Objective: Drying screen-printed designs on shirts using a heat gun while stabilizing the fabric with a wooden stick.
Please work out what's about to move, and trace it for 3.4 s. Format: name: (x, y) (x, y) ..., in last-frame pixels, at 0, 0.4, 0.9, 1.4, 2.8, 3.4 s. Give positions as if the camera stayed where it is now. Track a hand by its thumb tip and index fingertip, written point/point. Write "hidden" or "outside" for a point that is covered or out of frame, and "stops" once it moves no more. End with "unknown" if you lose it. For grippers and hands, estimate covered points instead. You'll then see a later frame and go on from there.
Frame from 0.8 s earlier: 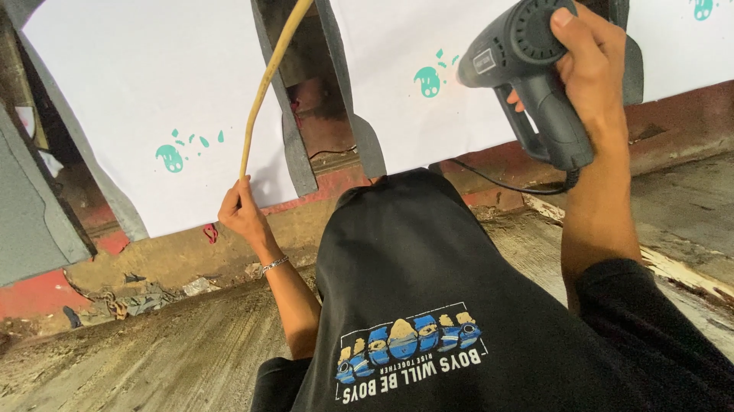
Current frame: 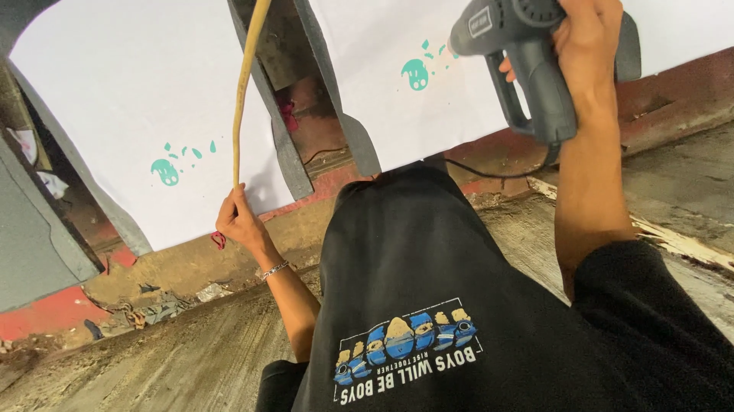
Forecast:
dark gray heat gun: (523, 44) (551, 30) (560, 26) (516, 92) (333, 144) (84, 229)
long yellow stick-like cord: (243, 87) (241, 74) (246, 48) (239, 65) (289, 76) (68, 173)
left hand: (237, 188)/(243, 186) (234, 187)/(240, 184) (232, 185)/(235, 181) (236, 181)/(242, 182) (154, 261)/(164, 292) (12, 283)/(21, 308)
right hand: outside/(536, 1) outside outside/(606, 15) (532, 58)/(511, 39) (333, 103)/(319, 85) (28, 209)/(73, 181)

